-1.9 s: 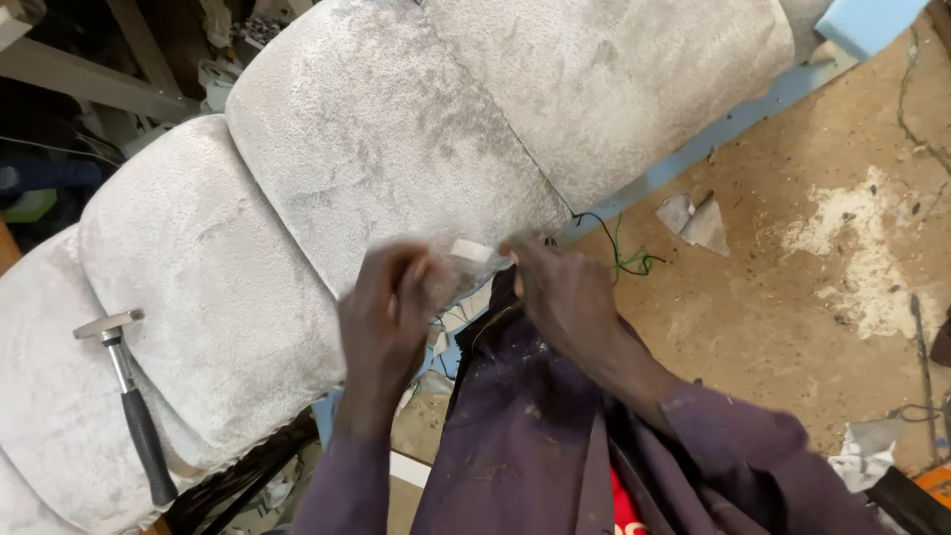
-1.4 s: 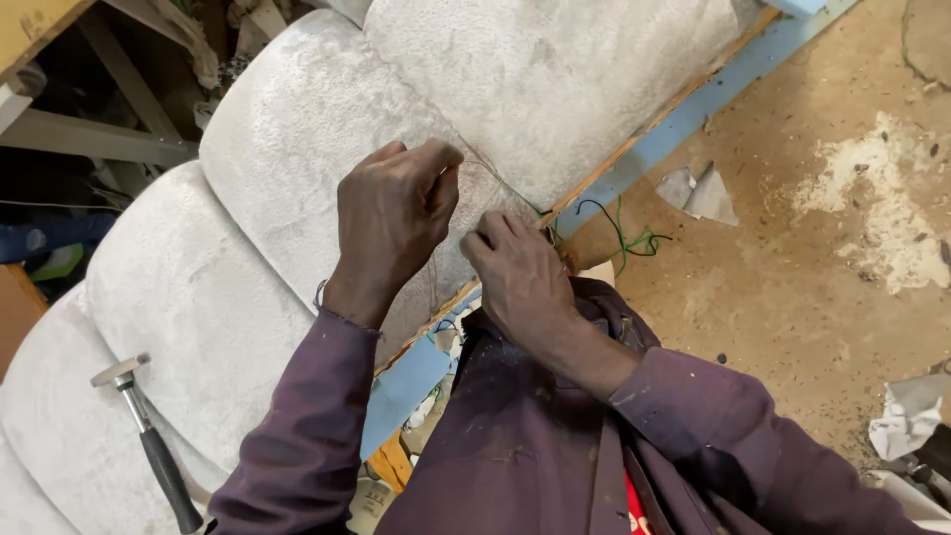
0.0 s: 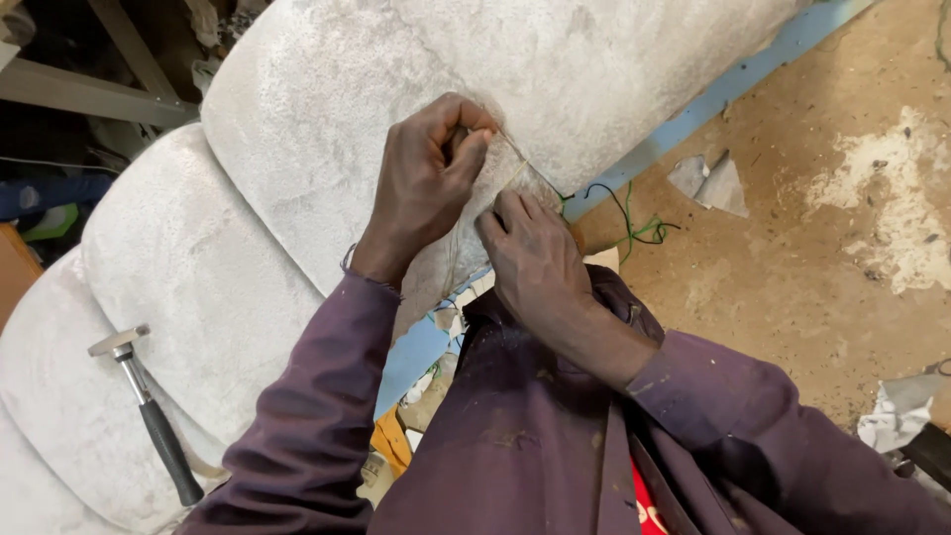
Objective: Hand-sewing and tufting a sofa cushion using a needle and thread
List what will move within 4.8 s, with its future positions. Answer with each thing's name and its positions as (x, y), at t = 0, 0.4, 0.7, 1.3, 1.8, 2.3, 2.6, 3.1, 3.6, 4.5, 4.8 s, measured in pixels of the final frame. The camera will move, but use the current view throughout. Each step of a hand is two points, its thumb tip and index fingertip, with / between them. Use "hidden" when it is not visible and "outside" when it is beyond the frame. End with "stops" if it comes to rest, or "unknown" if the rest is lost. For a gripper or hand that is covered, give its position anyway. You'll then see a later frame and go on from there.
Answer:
curved metal needle: (498, 135) (498, 131) (499, 133) (503, 140) (487, 138) (510, 146) (518, 163) (531, 190) (490, 251) (432, 337) (403, 440)
yellow thread: (452, 253) (458, 247) (458, 250) (459, 250) (451, 250) (443, 251) (448, 255) (444, 268) (469, 273) (510, 283) (512, 314)
left hand: (488, 132)/(490, 147) (477, 136)/(488, 145) (478, 136)/(488, 148) (482, 138)/(496, 147) (476, 158)/(483, 141) (459, 140)/(444, 162) (495, 165)/(500, 160) (511, 157)/(501, 161) (539, 204)/(538, 179) (438, 349)/(459, 355) (392, 415)/(412, 428)
right hand: (505, 246)/(492, 228) (503, 240)/(494, 232) (503, 238)/(495, 231) (497, 239)/(494, 235) (492, 230)/(489, 233) (493, 228)/(489, 235) (483, 234)/(483, 240) (579, 201)/(570, 219) (533, 212)/(546, 255) (532, 235)/(511, 253) (574, 226)/(551, 246)

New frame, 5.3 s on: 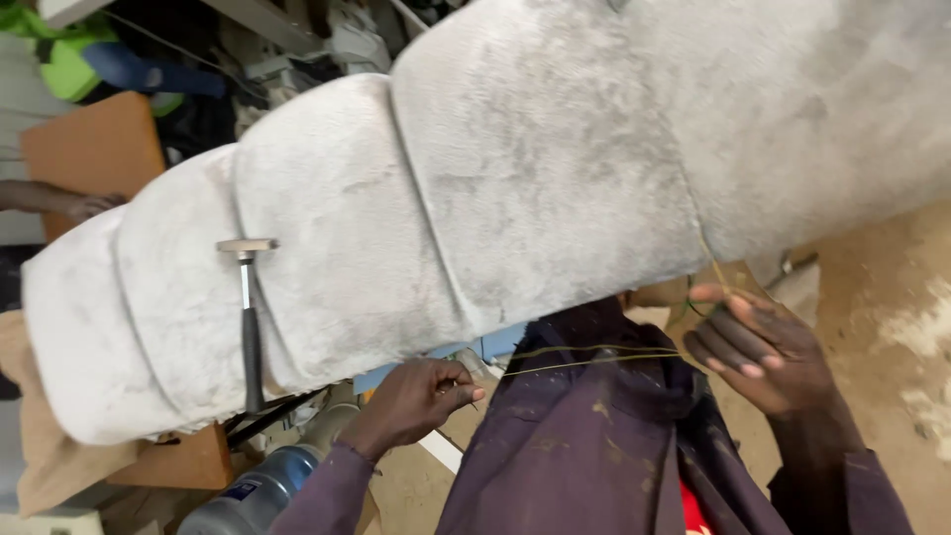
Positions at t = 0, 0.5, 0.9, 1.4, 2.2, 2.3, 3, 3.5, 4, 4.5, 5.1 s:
curved metal needle: (491, 385) (568, 324) (573, 312) (614, 245) (698, 205) (697, 205) (699, 210) (699, 212) (699, 213) (699, 214) (701, 228)
yellow thread: (624, 354) (728, 242) (719, 248) (687, 311) (744, 248) (742, 250) (714, 254) (657, 268) (628, 269) (599, 270) (656, 243)
left hand: (485, 392)/(475, 407) (563, 315)/(568, 322) (568, 305)/(569, 311) (577, 247)/(609, 226) (660, 199)/(663, 196) (661, 198)/(665, 196) (680, 185)/(674, 200) (689, 197)/(675, 202) (681, 199)/(704, 192) (685, 180)/(687, 189) (686, 210)/(692, 185)
right hand: (736, 309)/(693, 295) (795, 264)/(746, 263) (845, 247)/(795, 252) (837, 315)/(789, 319) (933, 197)/(875, 202) (930, 198)/(874, 202) (927, 223)/(869, 235) (529, 377)/(540, 375) unknown

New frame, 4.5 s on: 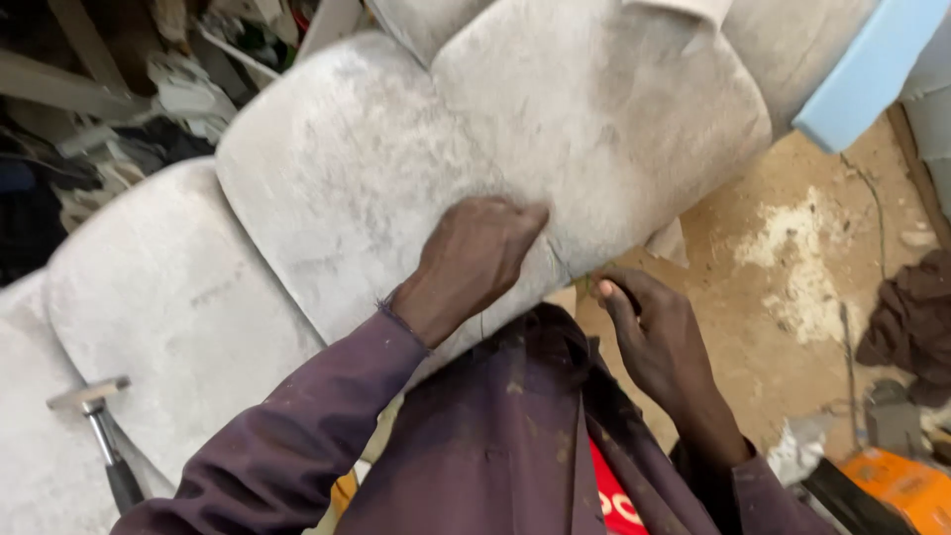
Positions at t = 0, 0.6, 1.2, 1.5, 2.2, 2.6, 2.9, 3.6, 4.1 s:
yellow thread: (483, 324) (528, 281) (562, 248) (555, 259) (537, 286) (518, 357) (525, 379) (565, 286) (559, 287)
left hand: (532, 227)/(538, 231) (541, 252)/(540, 229) (601, 320)/(589, 314) (596, 298)/(587, 291) (579, 348)/(592, 340) (404, 457)/(421, 461) (395, 465)/(406, 472) (540, 259)/(537, 271) (539, 265)/(542, 280)
right hand: (603, 281)/(588, 277) (564, 275)/(570, 306) (631, 354)/(637, 394) (587, 295)/(563, 307) (606, 351)/(609, 374) (566, 323)/(551, 324) (562, 322)/(540, 325) (538, 319)/(546, 336) (536, 317)/(545, 329)

